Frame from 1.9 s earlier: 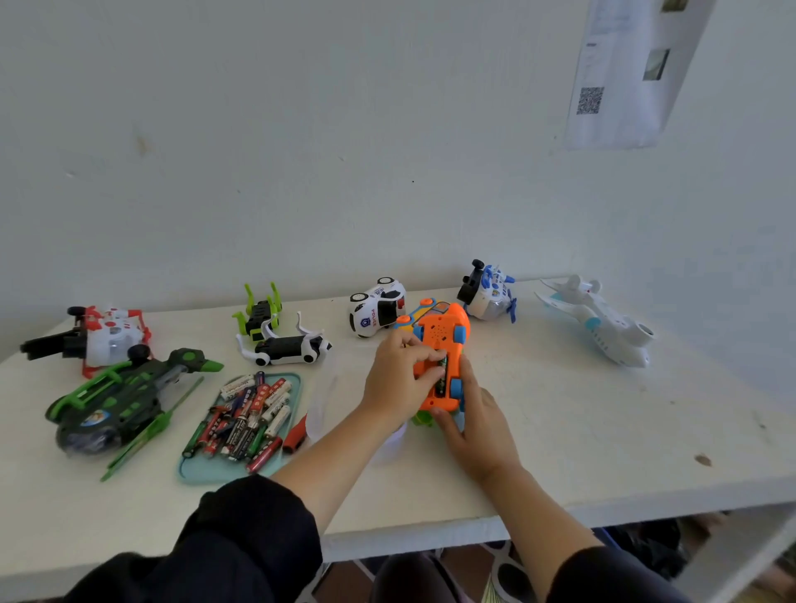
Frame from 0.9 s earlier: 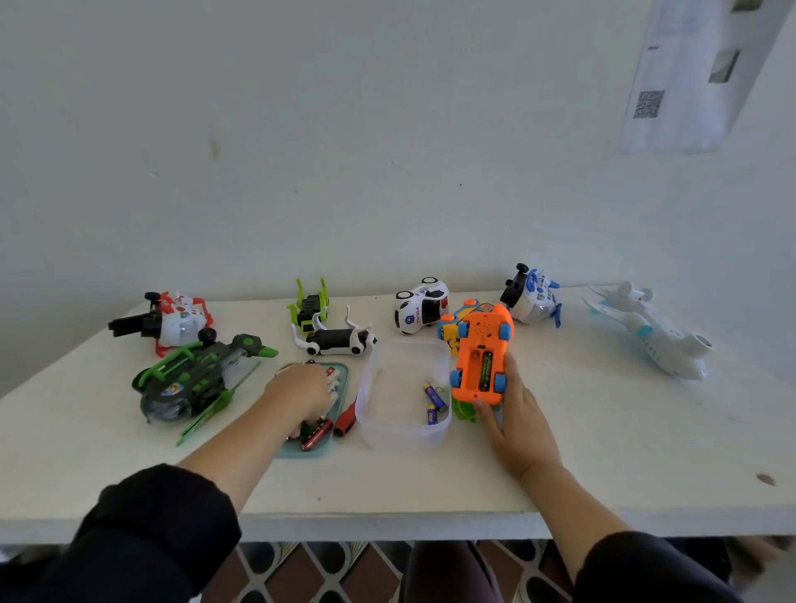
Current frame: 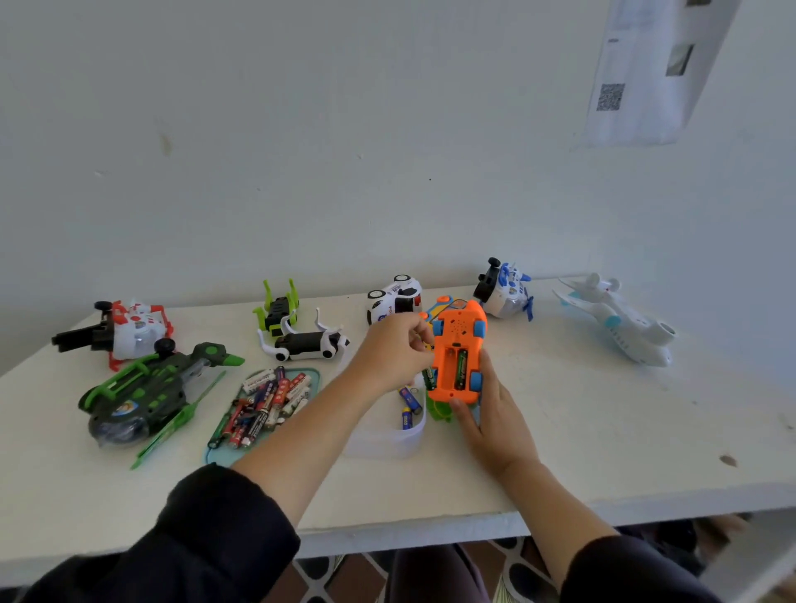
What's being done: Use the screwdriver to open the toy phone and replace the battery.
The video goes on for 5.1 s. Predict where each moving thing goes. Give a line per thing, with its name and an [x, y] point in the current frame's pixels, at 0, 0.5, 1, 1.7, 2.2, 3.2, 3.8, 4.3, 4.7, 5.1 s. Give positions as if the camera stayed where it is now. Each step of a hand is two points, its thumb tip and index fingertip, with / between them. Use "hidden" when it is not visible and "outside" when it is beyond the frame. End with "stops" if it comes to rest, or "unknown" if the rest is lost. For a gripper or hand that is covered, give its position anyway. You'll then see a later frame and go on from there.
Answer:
green and orange toy phone car: [458, 352] [462, 350] [464, 349] [478, 347] [514, 348] [496, 347] [490, 349] [491, 347] [488, 345] [506, 354]
green battery cover: [439, 410] [439, 410] [439, 410] [439, 410] [454, 393] [488, 356] [483, 359] [482, 358] [483, 360] hidden
green and black battery: [461, 369] [462, 368] [464, 366] [478, 362] [515, 356] hidden hidden hidden hidden hidden
green and black battery: [429, 377] [445, 365] [454, 363] [467, 360] [503, 354] hidden hidden hidden hidden hidden
left hand: [424, 352]/[431, 345] [444, 352]/[448, 341] [458, 375]/[459, 365] [468, 371]/[460, 358] [461, 415]/[453, 399] [493, 319]/[499, 323] [489, 323]/[494, 328] [487, 326]/[492, 326] [485, 345]/[495, 332] [437, 343]/[456, 295]
right hand: [451, 396]/[477, 346] [451, 393]/[478, 343] [457, 393]/[481, 342] [469, 384]/[494, 346] [516, 372]/[525, 350] [497, 380]/[501, 348] [490, 376]/[496, 348] [486, 376]/[494, 348] [486, 376]/[496, 346] [542, 362]/[525, 348]

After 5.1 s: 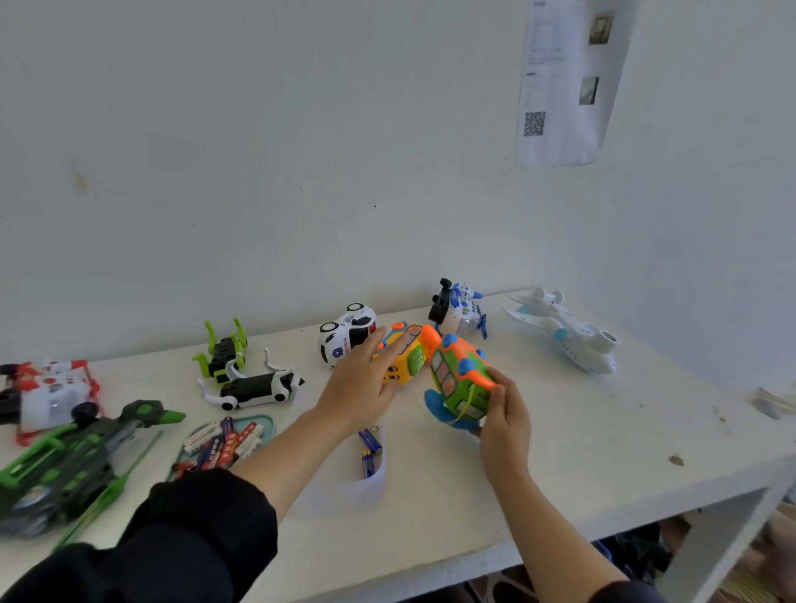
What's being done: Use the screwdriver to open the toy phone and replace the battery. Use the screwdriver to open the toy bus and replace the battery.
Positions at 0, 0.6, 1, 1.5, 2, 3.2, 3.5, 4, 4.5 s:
green and orange toy phone car: [461, 383] [348, 298] [278, 282] [292, 314] [293, 326] stops
yellow and blue toy bus: [408, 352] [408, 352] [408, 352] [408, 352] [408, 352] [486, 390] [476, 387] [470, 390] [447, 392]
clear plastic container: [341, 460] [341, 460] [341, 460] [341, 460] [341, 460] [336, 457] [390, 397] [380, 386] [374, 385]
red-handled screwdriver: hidden [274, 483] [274, 483] [274, 483] [274, 483] [274, 483] [274, 483] [274, 483] [264, 454]
yellow battery cover: hidden hidden hidden hidden hidden hidden hidden [458, 370] [440, 371]
left hand: [394, 376]/[408, 324] [362, 309]/[343, 300] [282, 283]/[269, 291] [308, 311]/[288, 315] [314, 277]/[303, 269] [403, 446]/[364, 431] [382, 421]/[386, 430] [348, 376]/[351, 382] [280, 429]/[267, 425]
right hand: [499, 383]/[480, 371] [437, 324]/[426, 331] [435, 373]/[455, 351] [432, 366]/[455, 346] [431, 361]/[456, 346] [475, 386]/[482, 374] [479, 381]/[477, 381] [494, 381]/[498, 373] [474, 383]/[449, 367]

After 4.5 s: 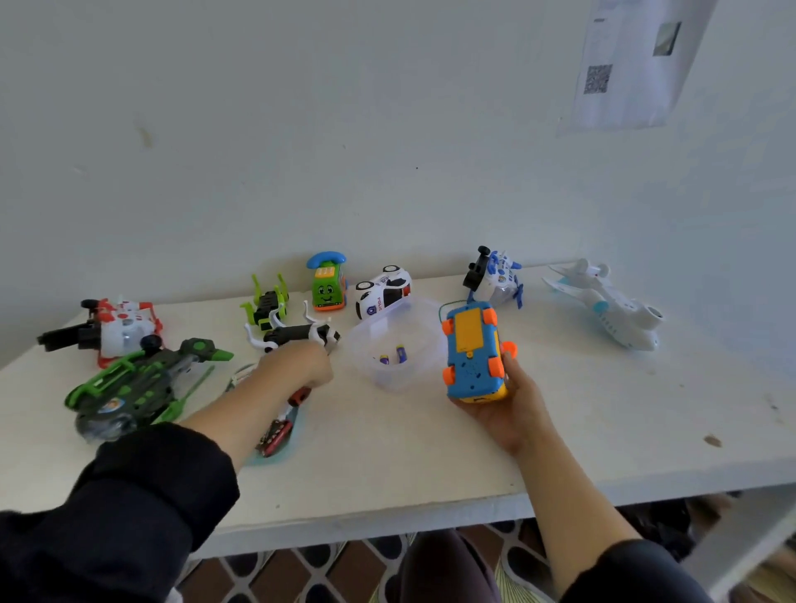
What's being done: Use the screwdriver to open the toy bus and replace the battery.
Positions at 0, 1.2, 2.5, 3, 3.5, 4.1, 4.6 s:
yellow and blue toy bus: [475, 353] [492, 345] [472, 344] [468, 342] [454, 348] stops
red-handled screwdriver: [300, 395] [449, 335] [417, 268] [436, 271] [422, 258] [428, 260] [418, 279]
yellow battery cover: [469, 331] [486, 344] [469, 350] [470, 343] [459, 347] [446, 353] [442, 359]
left hand: [314, 374]/[304, 370] [462, 351]/[458, 354] [432, 256]/[421, 258] [453, 264]/[433, 254] [432, 243]/[419, 238] [437, 247]/[426, 240] [427, 273]/[427, 268]
right hand: [503, 345]/[478, 327] [441, 373]/[495, 333] [440, 374]/[502, 327] [438, 376]/[492, 324] [430, 390]/[477, 321] [429, 393]/[474, 322] [432, 395]/[456, 335]

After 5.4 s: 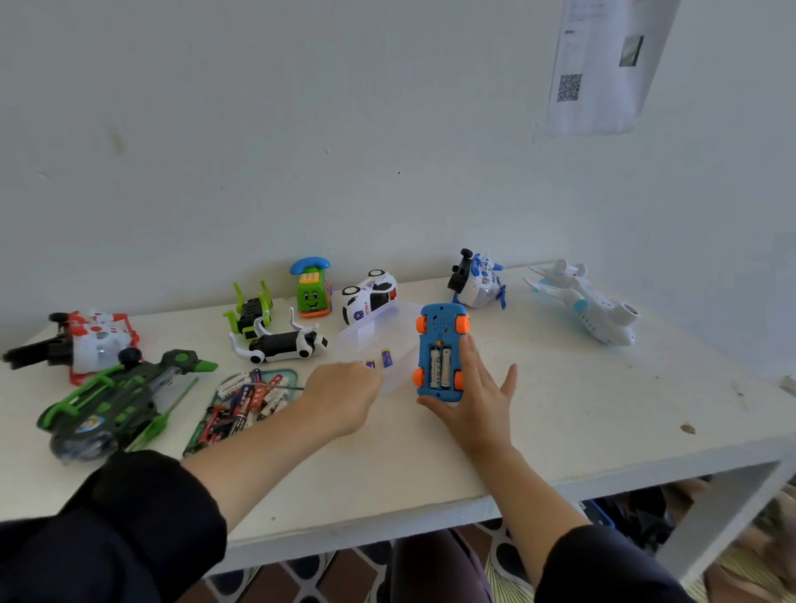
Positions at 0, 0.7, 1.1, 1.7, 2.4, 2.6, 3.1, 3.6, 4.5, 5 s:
yellow and blue toy bus: [442, 352] [446, 347] [448, 347] [440, 349] [453, 344] [452, 343] [443, 347] [444, 348] [468, 341] [466, 342]
red-handled screwdriver: [408, 283] [406, 285] [419, 297] [413, 248] [415, 328] [377, 322] [388, 293] [397, 336] [416, 421] [425, 425]
white battery: [435, 368] [439, 363] [437, 363] [431, 366] [428, 346] [406, 346] [358, 347] stops
white battery: [446, 368] [451, 362] [450, 362] [444, 363] [445, 358] [445, 357] [441, 364] [438, 364] [459, 352] [460, 356]
left hand: [355, 389]/[367, 388] [420, 273]/[409, 282] [438, 288]/[426, 294] [416, 240]/[415, 246] [424, 321]/[420, 323] [375, 326]/[377, 323] [398, 271]/[385, 283] [404, 326]/[402, 330] [413, 433]/[402, 429] [416, 435]/[410, 431]
right hand: [418, 394]/[461, 332] [421, 390]/[460, 329] [421, 389]/[468, 328] [417, 393]/[459, 329] [422, 381]/[477, 325] [427, 381]/[472, 325] [429, 388]/[464, 327] [423, 391]/[461, 328] [438, 376]/[487, 331] [437, 375]/[480, 333]

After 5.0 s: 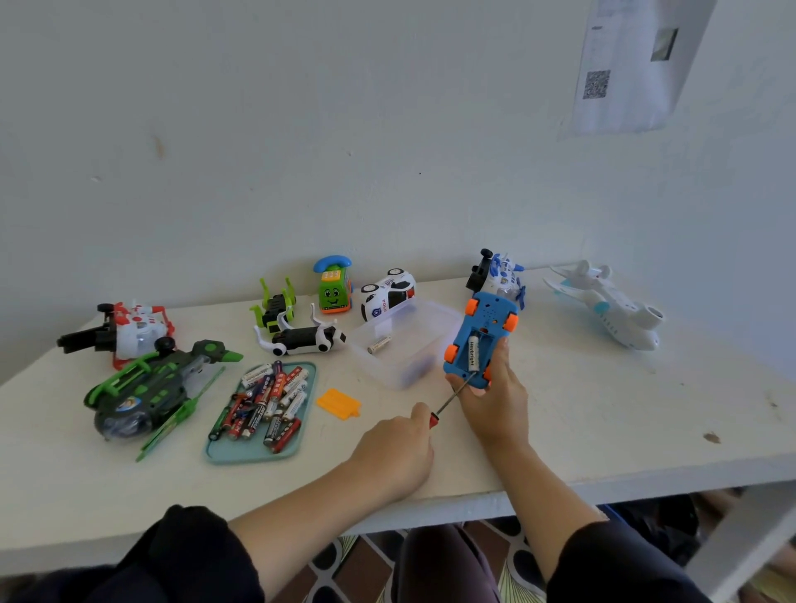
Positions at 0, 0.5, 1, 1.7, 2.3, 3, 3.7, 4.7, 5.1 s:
yellow and blue toy bus: [480, 341] [466, 340] [467, 340] [451, 341] [423, 345] [420, 345] [423, 342] [429, 348] [430, 348]
red-handled screwdriver: [434, 419] [444, 405] [397, 323] [360, 403] [369, 384] stops
white battery: [474, 354] [468, 386] [407, 328] hidden hidden hidden hidden hidden hidden
left hand: [426, 429]/[420, 425] [468, 364]/[457, 375] [406, 327]/[409, 343] [355, 377]/[348, 378] [243, 360]/[262, 360] [288, 383]/[297, 388] [282, 358]/[275, 360] [427, 353]/[427, 348] [423, 360]/[426, 347]
right hand: [450, 372]/[494, 332] [448, 381]/[488, 330] [440, 374]/[486, 325] [431, 384]/[456, 337] [400, 390]/[426, 345] [393, 385]/[433, 339] [400, 383]/[425, 338] [411, 387]/[445, 337] [419, 387]/[450, 331]

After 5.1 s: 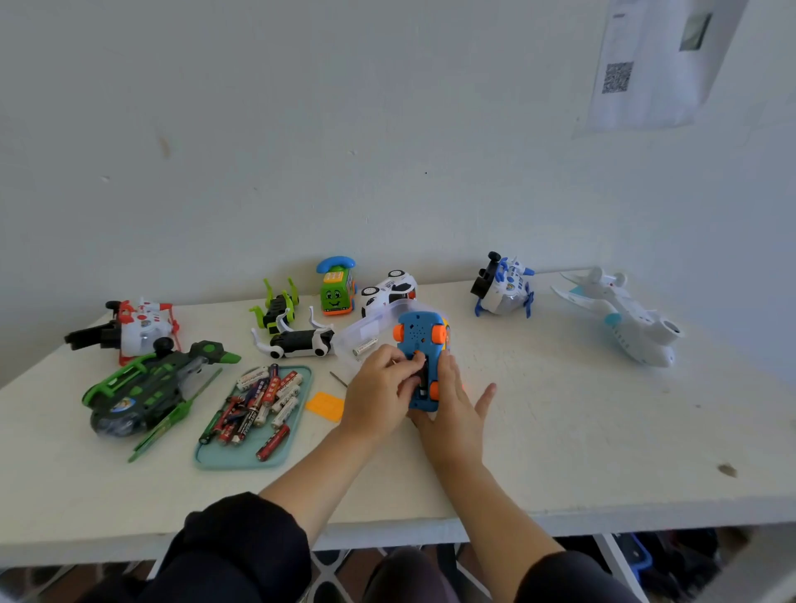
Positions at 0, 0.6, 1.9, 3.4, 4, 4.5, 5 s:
yellow battery cover: [326, 407] [326, 407] [326, 407] [326, 407] [351, 370] [426, 358] [428, 359]
black and silver battery: [423, 377] [415, 375] [422, 369] [437, 361] [435, 364] hidden hidden
black and silver battery: hidden hidden [377, 357] [424, 361] [422, 363] hidden hidden
left hand: [415, 372]/[420, 357] [275, 367]/[286, 365] [373, 357]/[372, 349] [347, 371]/[340, 381] [341, 362]/[335, 376] [413, 344]/[434, 328] [416, 343]/[438, 332]
right hand: [411, 398]/[444, 343] [396, 411]/[432, 353] [403, 394]/[443, 342] [416, 390]/[451, 344] [415, 396]/[433, 353] [417, 396]/[439, 354] [413, 393]/[440, 348]

